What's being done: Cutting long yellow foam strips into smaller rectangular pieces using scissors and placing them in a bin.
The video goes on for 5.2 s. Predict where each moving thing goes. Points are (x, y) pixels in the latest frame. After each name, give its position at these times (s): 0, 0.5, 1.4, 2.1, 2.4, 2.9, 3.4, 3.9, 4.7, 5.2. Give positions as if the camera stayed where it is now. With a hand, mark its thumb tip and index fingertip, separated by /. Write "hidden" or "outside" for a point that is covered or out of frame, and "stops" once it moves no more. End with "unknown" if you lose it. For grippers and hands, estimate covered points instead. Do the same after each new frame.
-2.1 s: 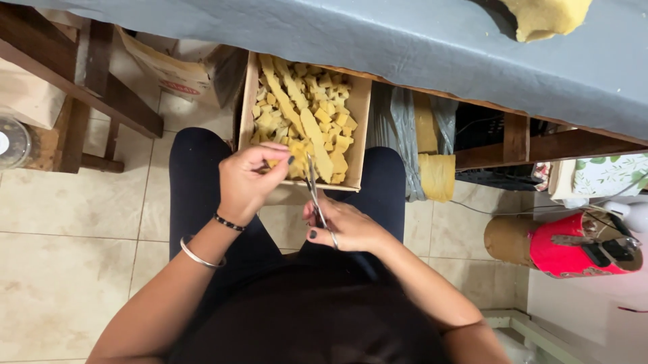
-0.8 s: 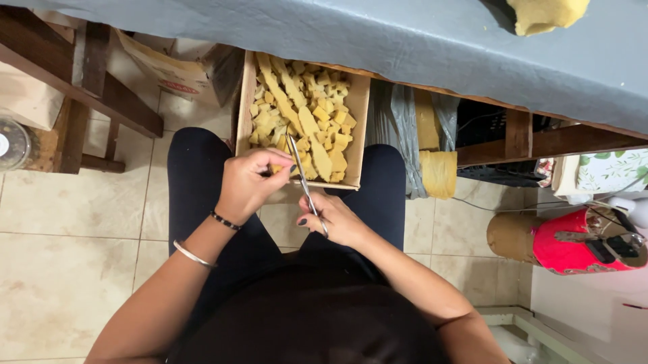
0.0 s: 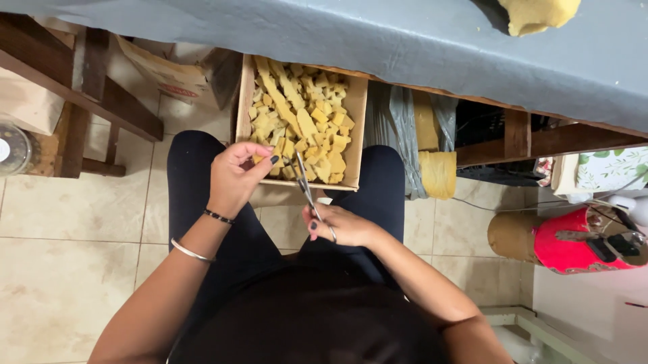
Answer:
metal scissors: (307, 190) (304, 190) (295, 185) (295, 180) (330, 188) (383, 176) (380, 176) (378, 175) (347, 163) (377, 132)
short yellow foam strip: (265, 160) (282, 160) hidden hidden hidden hidden hidden hidden hidden hidden
pair of long yellow foam strips: (291, 103) (291, 103) (291, 103) (291, 103) (291, 103) (307, 91) (315, 99) (315, 109) (304, 145) (322, 148)
left hand: (273, 159)/(269, 153) (290, 168)/(282, 150) (279, 167)/(263, 158) (274, 161)/(257, 154) (286, 161)/(283, 148) (320, 109)/(289, 83) (328, 123)/(312, 115) (299, 75)/(282, 79) (311, 130)/(311, 85) (325, 179)/(324, 127)
right hand: (306, 223)/(307, 224) (301, 224)/(298, 219) (291, 218)/(300, 217) (291, 213)/(298, 214) (332, 228)/(326, 219) (370, 198)/(355, 198) (364, 200)/(357, 197) (360, 200)/(355, 196) (321, 189)/(323, 164) (352, 134)/(352, 138)

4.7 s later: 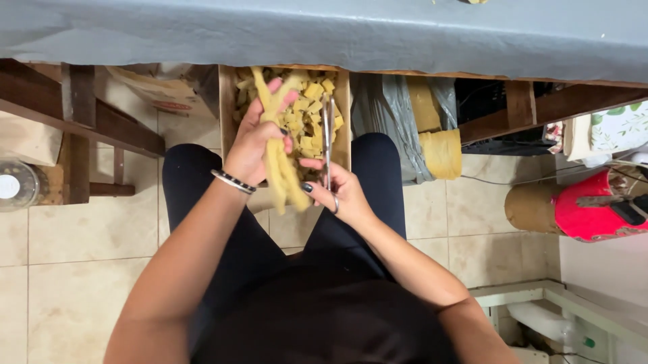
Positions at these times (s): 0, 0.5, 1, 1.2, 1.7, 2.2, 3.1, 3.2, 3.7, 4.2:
metal scissors: (328, 158) (358, 122) (405, 114) (411, 116) (418, 128) (463, 134) (381, 138) (380, 141) (378, 135) (338, 193)
pair of long yellow foam strips: (276, 147) (296, 147) (334, 136) (343, 137) (370, 145) (406, 156) (305, 166) (301, 167) (288, 174) (279, 160)
left hand: (285, 129)/(281, 83) (305, 178)/(301, 125) (300, 158)/(310, 123) (290, 149)/(293, 134) (346, 179)/(354, 122) (277, 152)/(290, 142) (299, 175)/(311, 153) (296, 178)/(306, 156) (318, 166)/(331, 146) (298, 152)/(303, 145)
right hand: (304, 187)/(305, 161) (332, 127)/(334, 131) (377, 119)/(382, 128) (386, 120)/(391, 132) (404, 139)/(401, 135) (459, 155)/(457, 144) (346, 158)/(346, 148) (349, 156)/(349, 147) (350, 149)/(347, 137) (335, 232)/(328, 212)

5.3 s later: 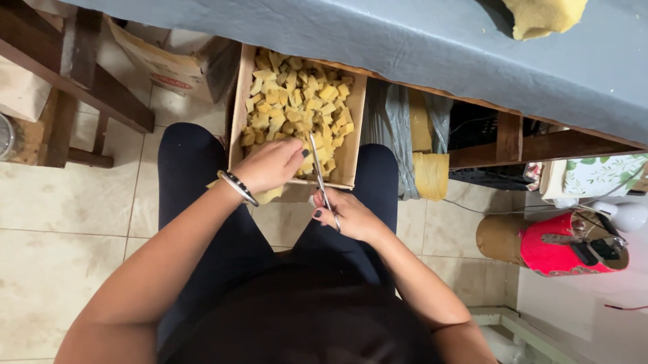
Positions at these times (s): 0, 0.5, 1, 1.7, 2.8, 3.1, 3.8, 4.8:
pair of long yellow foam strips: (269, 177) (277, 166) (270, 177) (277, 159) (269, 155) (280, 166) stops
left hand: (301, 156)/(298, 163) (295, 142)/(303, 133) (300, 162)/(305, 105) (276, 159)/(285, 141) (277, 154)/(281, 136) (299, 167)/(304, 150) (302, 165)/(304, 146) (289, 174)/(287, 146)
right hand: (312, 212)/(316, 209) (317, 223)/(316, 220) (314, 221)/(317, 218) (323, 208)/(328, 214) (325, 205)/(319, 213) (316, 209)/(315, 205) (312, 212)/(315, 210) (314, 206)/(319, 210)

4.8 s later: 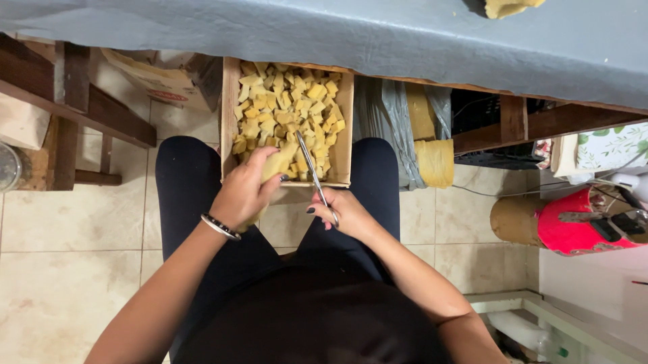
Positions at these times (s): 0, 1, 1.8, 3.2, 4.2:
pair of long yellow foam strips: (271, 170) (266, 170) (269, 171) (268, 188) (268, 180)
right hand: (309, 207)/(315, 210) (313, 217)/(313, 217) (309, 214)/(314, 213) (300, 219)/(313, 212) (299, 214)/(311, 213)

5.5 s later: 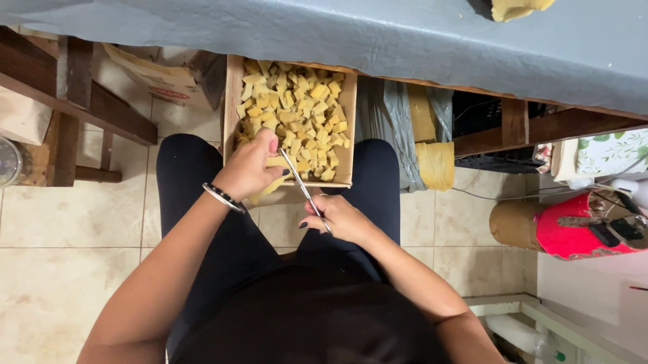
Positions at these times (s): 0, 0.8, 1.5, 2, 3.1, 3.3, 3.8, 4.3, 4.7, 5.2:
metal scissors: (304, 188) (323, 162) (346, 166) (310, 189) (305, 188) (304, 187) (299, 196) (325, 220) (332, 149) (335, 140)
pair of long yellow foam strips: (271, 178) (299, 165) (302, 168) (300, 158) (291, 174) (292, 174) (294, 186) (278, 165) (300, 168) (292, 166)
left hand: (282, 170)/(271, 152) (277, 141)/(286, 120) (299, 185)/(295, 153) (300, 174)/(298, 156) (285, 160)/(284, 156) (287, 162)/(280, 148) (300, 161)/(296, 164) (282, 127)/(271, 124) (304, 185)/(302, 121) (296, 178)/(301, 148)
right hand: (300, 223)/(313, 218) (294, 188)/(304, 177) (327, 201)/(325, 185) (297, 232)/(310, 212) (293, 227)/(308, 213) (294, 227)/(309, 213) (291, 235)/(304, 226) (338, 265)/(333, 251) (296, 185)/(307, 151) (303, 166)/(308, 152)

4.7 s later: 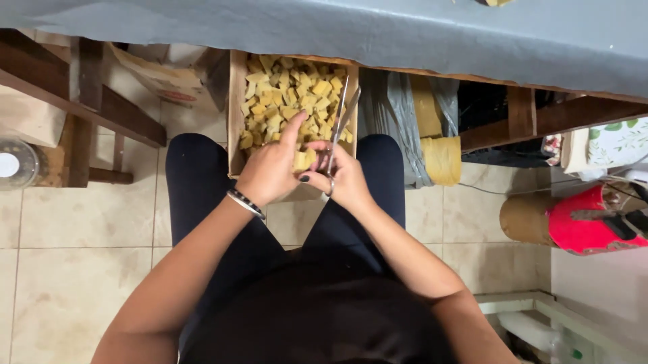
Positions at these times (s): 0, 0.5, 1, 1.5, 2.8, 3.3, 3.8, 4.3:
metal scissors: (334, 142) (337, 133) (353, 141) (322, 173) (316, 170) (314, 173) (316, 182) (313, 172)
pair of long yellow foam strips: (303, 161) (295, 159) (280, 146) (288, 155) (289, 151) (275, 155) (280, 146) (296, 164)
left hand: (307, 177)/(304, 114) (300, 171)/(303, 141) (283, 150)/(281, 132) (297, 153)/(296, 138) (304, 163)/(295, 133) (289, 156)/(290, 145) (283, 140)/(272, 117) (304, 154)/(297, 140)
right hand: (299, 178)/(310, 144) (306, 159)/(311, 145) (326, 168)/(327, 157) (310, 209)/(320, 195) (308, 200)/(319, 202) (305, 202)/(319, 205) (315, 214)/(315, 212) (301, 201)/(317, 203)

